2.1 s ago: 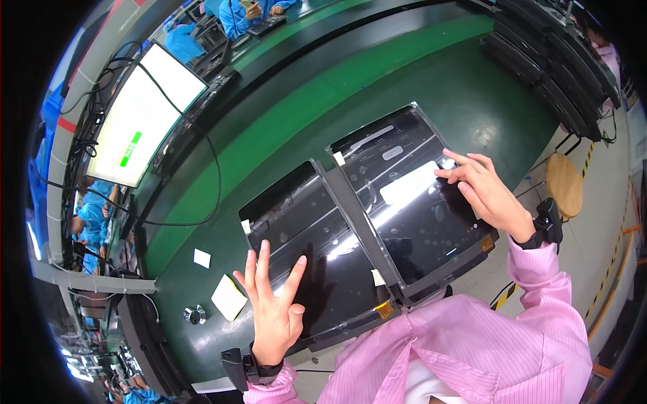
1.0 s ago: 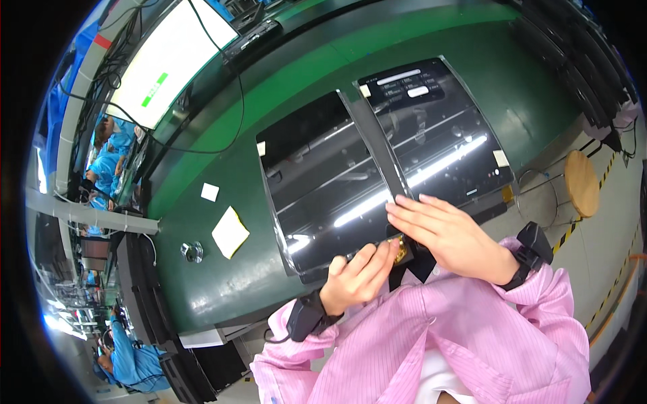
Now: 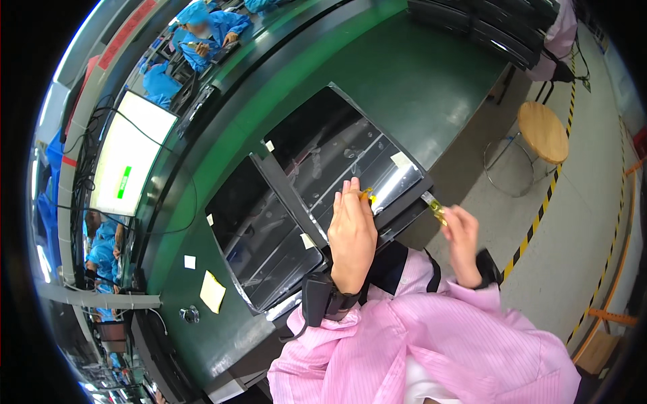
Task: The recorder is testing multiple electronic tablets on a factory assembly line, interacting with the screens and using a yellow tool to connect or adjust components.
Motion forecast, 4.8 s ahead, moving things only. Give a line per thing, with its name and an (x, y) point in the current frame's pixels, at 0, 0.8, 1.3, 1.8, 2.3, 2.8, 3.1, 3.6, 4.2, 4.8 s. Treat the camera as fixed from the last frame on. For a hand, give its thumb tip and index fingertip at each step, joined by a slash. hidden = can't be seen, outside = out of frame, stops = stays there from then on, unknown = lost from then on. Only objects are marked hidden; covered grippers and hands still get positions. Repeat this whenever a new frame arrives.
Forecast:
black foam tray with two tablets: (308, 202) (287, 160) (257, 113) (190, 178) stops
yellow test dongle: (367, 195) (201, 227) (202, 157) hidden hidden hidden hidden hidden (319, 240) (222, 191)
yellow test dongle: (436, 209) (398, 78) (306, 65) (330, 36) (400, 156) (174, 292) (192, 312) hidden hidden (401, 209)
left hand: (362, 196)/(355, 188) (206, 225)/(211, 223) (204, 156)/(206, 156) (172, 302)/(162, 282) (188, 318)/(186, 306) (267, 257)/(263, 254) (300, 251)/(295, 252) (321, 247)/(311, 254) (313, 258)/(316, 238) (231, 193)/(227, 192)
right hand: (449, 206)/(442, 219) (399, 66)/(390, 78) (305, 57)/(306, 64) (335, 34)/(336, 42) (407, 153)/(408, 167) (184, 295)/(186, 289) (202, 316)/(207, 310) (240, 371)/(232, 361) (283, 399)/(267, 387) (406, 220)/(404, 214)

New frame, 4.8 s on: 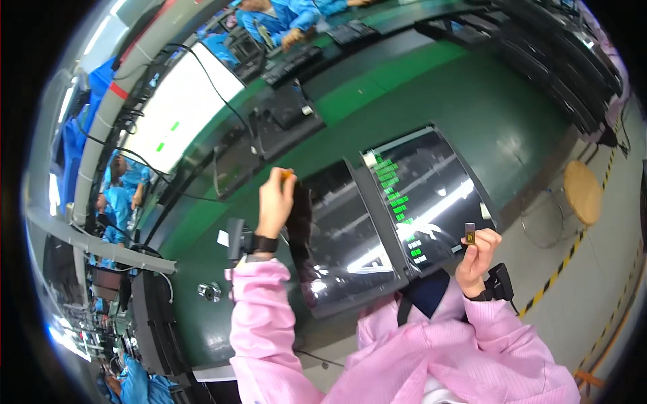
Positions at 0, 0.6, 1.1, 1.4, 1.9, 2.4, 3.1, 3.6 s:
yellow test dongle: (287, 175) (290, 173) (289, 173) (289, 172) (288, 171) (290, 173) (288, 175) (273, 171)
yellow test dongle: (470, 235) (432, 262) (402, 274) (401, 274) (397, 276) (396, 274) (394, 272) (400, 272)
right hand: (471, 247)/(471, 241) (438, 269)/(432, 268) (409, 281)/(400, 280) (408, 282)/(399, 281) (403, 285)/(395, 282) (400, 281)/(394, 281) (401, 274)/(399, 251) (430, 243)/(433, 226)

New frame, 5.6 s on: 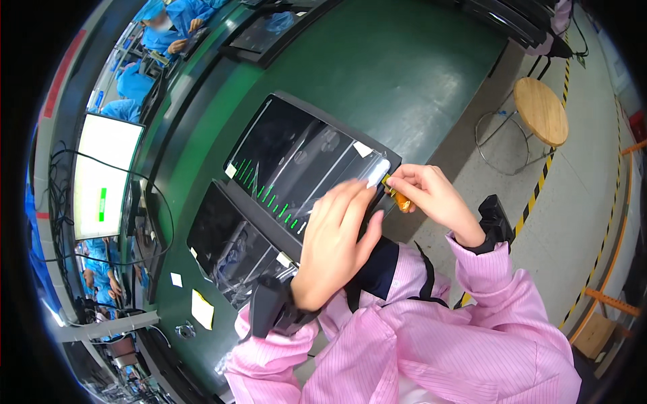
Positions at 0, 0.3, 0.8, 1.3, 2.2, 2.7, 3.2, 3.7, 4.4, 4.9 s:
left hand: (377, 217)/(374, 187) (395, 186)/(374, 155) (383, 176)/(373, 155) (286, 212)/(272, 183) (230, 212)/(224, 181) (229, 312)/(223, 288) (199, 295)/(202, 273) (210, 313)/(215, 289) (225, 339)/(225, 307) (219, 309)/(239, 290)
right hand: (391, 179)/(393, 191) (399, 171)/(407, 165) (418, 135)/(416, 132) (367, 166)/(356, 158) (392, 183)/(384, 179) (387, 128)/(382, 103) (376, 142)/(366, 106) (364, 176)/(353, 107) (353, 186)/(352, 110) (382, 104)/(382, 125)

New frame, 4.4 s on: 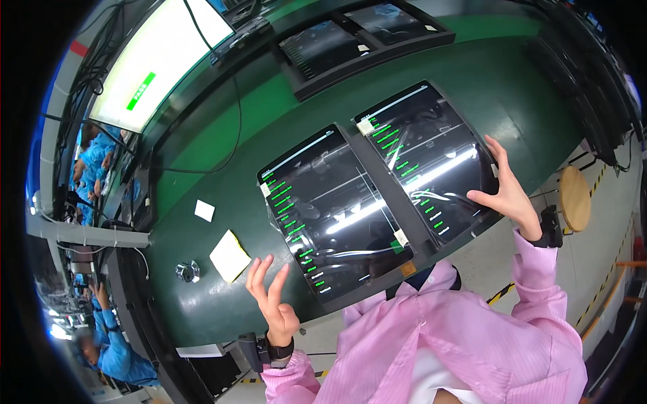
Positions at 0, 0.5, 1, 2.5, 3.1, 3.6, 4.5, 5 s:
black foam tray with two tablets: (389, 192) (390, 195) (392, 75) (359, 137) (385, 170) stops
left hand: (285, 304)/(286, 265) (271, 264)/(292, 248) (245, 117)/(280, 118) (241, 201)/(261, 195) (286, 143)/(291, 131) (315, 171)/(325, 161) (345, 278)/(342, 232) (300, 218)/(301, 188)
right hand: (470, 195)/(489, 137) (510, 146)/(490, 157) (513, 54)/(492, 71) (484, 122)/(464, 127) (443, 94)/(435, 93) (452, 112)/(441, 104) (501, 196)/(503, 165) (509, 158)/(501, 143)

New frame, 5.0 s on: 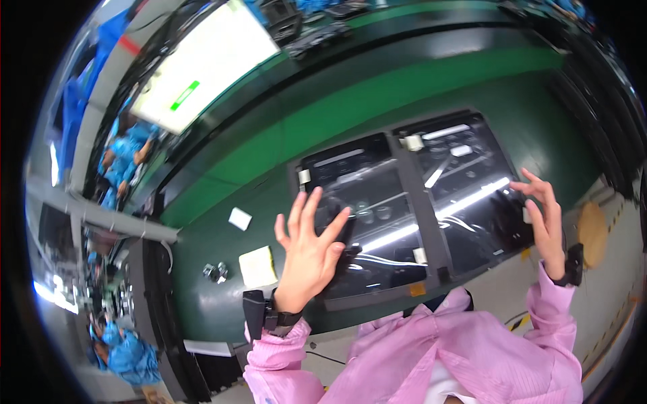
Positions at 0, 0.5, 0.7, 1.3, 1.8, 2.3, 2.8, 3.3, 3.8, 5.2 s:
yellow test dongle: (527, 254) (527, 254) (527, 254) (527, 254) (527, 254) (527, 254) (527, 254) (527, 254) (527, 254) (446, 306)
metal tally counter: (215, 272) (215, 272) (220, 270) (242, 259) (242, 271) (232, 269) stops
left hand: (342, 240)/(345, 212) (264, 275)/(240, 253) (226, 272)/(206, 263) (243, 264)/(227, 258) (254, 266)/(244, 249) (345, 232)/(351, 213) (374, 235)/(378, 214) (375, 233)/(377, 211) (407, 259)/(404, 219) (417, 254)/(427, 220)
right hand: (532, 203)/(527, 189) (540, 181)/(532, 169) (532, 186)/(524, 168) (540, 216)/(536, 202) (533, 225)/(533, 216) (507, 205)/(503, 198) (518, 197)/(512, 191) (528, 205)/(521, 195) (553, 228)/(547, 227) (418, 284)/(407, 295)

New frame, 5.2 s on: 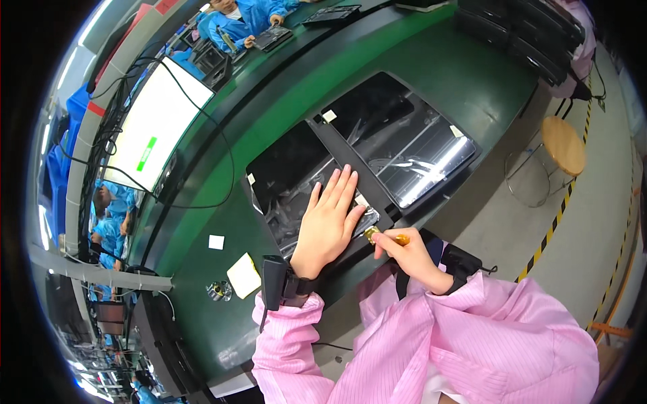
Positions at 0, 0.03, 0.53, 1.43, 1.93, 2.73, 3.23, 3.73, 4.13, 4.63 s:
black foam tray with two tablets: (359, 177) (359, 177) (359, 177) (301, 82) (269, 92) stops
yellow test dongle: (399, 239) (400, 240) (490, 133) (369, 42) (355, 65) (285, 204) (309, 220) (329, 218) (320, 221) (316, 225)
yellow test dongle: (372, 234) (372, 236) (489, 119) (368, 43) (374, 20) (293, 194) (306, 198) (310, 209) (303, 207) (301, 203)
metal tally counter: (218, 291) (218, 291) (218, 291) (218, 291) (231, 283) (268, 261) (311, 240) (323, 243) (318, 244) (315, 246)
left hand: (359, 209)/(355, 174) (359, 209)/(355, 174) (272, 246)/(264, 236) (259, 119)/(257, 125) (210, 182)/(222, 163) (285, 268)/(254, 248) (335, 253)/(302, 223) (341, 254)/(309, 227) (337, 255)/(306, 230) (337, 258)/(304, 231)
right hand: (373, 236)/(372, 253) (376, 237)/(376, 256) (497, 125)/(478, 131) (373, 37)/(364, 45) (377, 15)/(370, 28) (320, 190)/(302, 164) (328, 229)/(328, 226) (336, 236)/(345, 235) (325, 236)/(337, 232) (324, 240)/(331, 232)

